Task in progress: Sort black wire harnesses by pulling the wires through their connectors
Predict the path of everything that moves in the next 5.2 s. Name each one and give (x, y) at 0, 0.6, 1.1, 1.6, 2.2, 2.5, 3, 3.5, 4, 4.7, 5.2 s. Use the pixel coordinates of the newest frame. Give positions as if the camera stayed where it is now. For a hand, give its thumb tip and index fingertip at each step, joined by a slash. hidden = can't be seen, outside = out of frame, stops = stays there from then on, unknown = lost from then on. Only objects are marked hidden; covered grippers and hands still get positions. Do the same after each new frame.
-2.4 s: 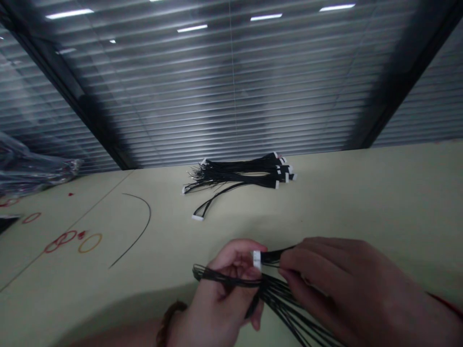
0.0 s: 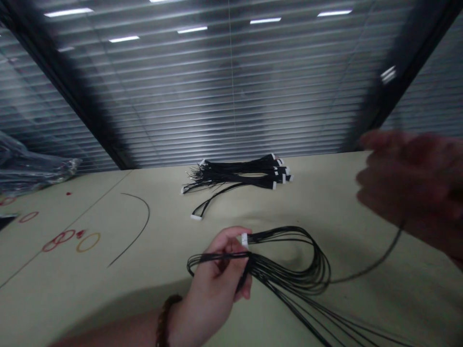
black wire harness with white connectors: (262, 264) (262, 269) (269, 280) (255, 255) (260, 263) (260, 260) (258, 257) (259, 261) (262, 269) (263, 272) (265, 274)
left hand: (251, 247)/(248, 238) (251, 257)/(253, 242) (262, 259)/(264, 256) (241, 242)/(240, 229) (252, 252)/(250, 241) (252, 252)/(251, 240) (248, 243)/(245, 235) (249, 247)/(247, 236) (253, 255)/(254, 242) (254, 255)/(258, 247) (257, 255)/(259, 250)
right hand: (350, 186)/(330, 230) (298, 262)/(300, 279) (283, 262)/(282, 275) unknown

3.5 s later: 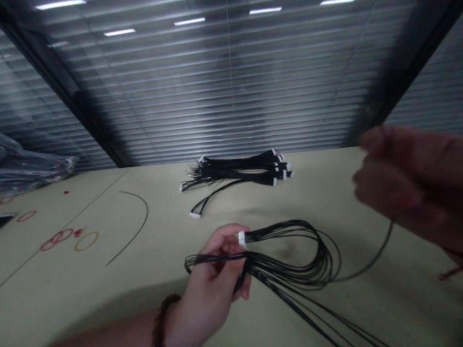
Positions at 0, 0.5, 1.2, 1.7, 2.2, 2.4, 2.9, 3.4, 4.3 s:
black wire harness with white connectors: (260, 263) (263, 272) (264, 275) (266, 277) (262, 267) (260, 265) (264, 264) (261, 265) (265, 274)
left hand: (249, 248)/(247, 235) (253, 257)/(255, 243) (254, 257)/(258, 249) (257, 257)/(260, 251) (256, 255)/(255, 243) (256, 253)/(254, 242) (253, 247)/(249, 237) (251, 252)/(249, 240) (256, 261)/(260, 252)
right hand: (360, 173)/(336, 206) (288, 262)/(280, 270) (286, 271)/(284, 287) (280, 263)/(279, 278) (279, 281)/(276, 292) (282, 281)/(273, 288) (334, 192)/(331, 209) (321, 217)/(332, 235) (285, 264)/(284, 279)

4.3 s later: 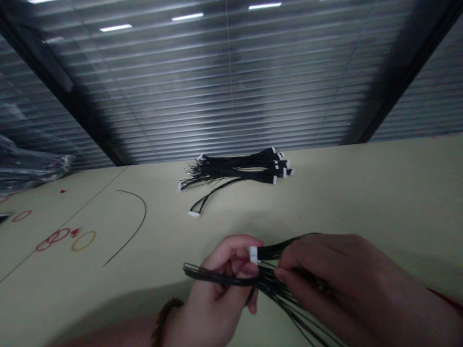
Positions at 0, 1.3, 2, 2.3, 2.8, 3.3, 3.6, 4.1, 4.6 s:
black wire harness with white connectors: (268, 278) (260, 261) (262, 265) (264, 266) (265, 265) (262, 269) (264, 278) (266, 284) (266, 285)
left hand: (258, 264)/(262, 255) (246, 246)/(246, 235) (254, 253)/(254, 242) (252, 252)/(256, 245) (253, 249)/(251, 241) (253, 256)/(252, 242) (252, 259)/(260, 251) (258, 267)/(263, 258) (257, 266)/(265, 262)
right hand: (288, 267)/(288, 283) (295, 274)/(302, 296) (277, 276)/(287, 298) (283, 277)/(289, 302) (341, 192)/(318, 235) (346, 211)/(332, 220) (287, 267)/(277, 275) (286, 271)/(289, 293) (280, 276)/(286, 302)

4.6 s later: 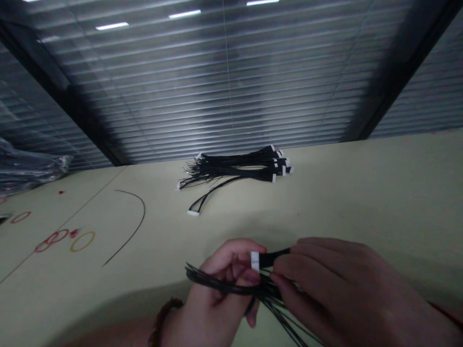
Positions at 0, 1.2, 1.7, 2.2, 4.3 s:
black wire harness with white connectors: (268, 286) (262, 265) (266, 265) (262, 264) (260, 257)
left hand: (259, 267)/(267, 262) (257, 256)/(256, 242) (253, 248)/(250, 238) (249, 249)/(248, 237) (248, 244)/(245, 233)
right hand: (283, 277)/(290, 304) (275, 279)/(272, 288) (345, 234)/(353, 263) unknown

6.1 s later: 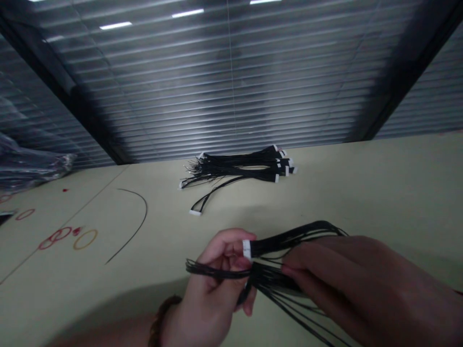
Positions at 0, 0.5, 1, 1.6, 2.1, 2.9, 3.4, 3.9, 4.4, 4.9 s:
black wire harness with white connectors: (265, 273) (265, 273) (266, 275) (266, 277) (266, 280) (261, 268) (263, 261) (261, 263) (264, 276) (265, 276)
left hand: (253, 259)/(255, 244) (254, 258)/(258, 244) (256, 257)/(260, 246) (255, 261)/(260, 250) (262, 262)/(265, 254) (255, 257)/(255, 244) (251, 246)/(249, 236) (246, 250)/(247, 235) (253, 260)/(260, 251) (254, 262)/(261, 250)
right hand: (306, 268)/(288, 278) (311, 263)/(285, 277) (303, 270)/(281, 282) (298, 269)/(284, 287) (285, 269)/(280, 293) (277, 280)/(269, 288) (388, 178)/(368, 202) (315, 244)/(328, 259) (288, 264)/(281, 274) (293, 277)/(280, 283)

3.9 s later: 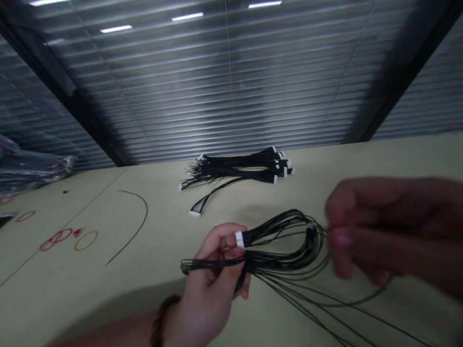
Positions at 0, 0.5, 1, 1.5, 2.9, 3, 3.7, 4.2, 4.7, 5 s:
black wire harness with white connectors: (259, 261) (263, 274) (264, 274) (263, 280) (257, 260) (258, 259) (258, 257) (258, 273) (260, 275) (260, 268)
left hand: (245, 250)/(246, 235) (252, 258)/(258, 250) (253, 260)/(259, 249) (257, 260)/(264, 256) (246, 251)/(248, 237) (246, 252)/(247, 237) (244, 246)/(244, 233) (240, 258)/(246, 248) (243, 264)/(248, 252) (247, 254)/(246, 248)
right hand: (310, 243)/(323, 257) (285, 262)/(279, 272) (290, 275)/(278, 281) (274, 266)/(277, 286) (269, 273)/(278, 295) (272, 271)/(282, 292) unknown

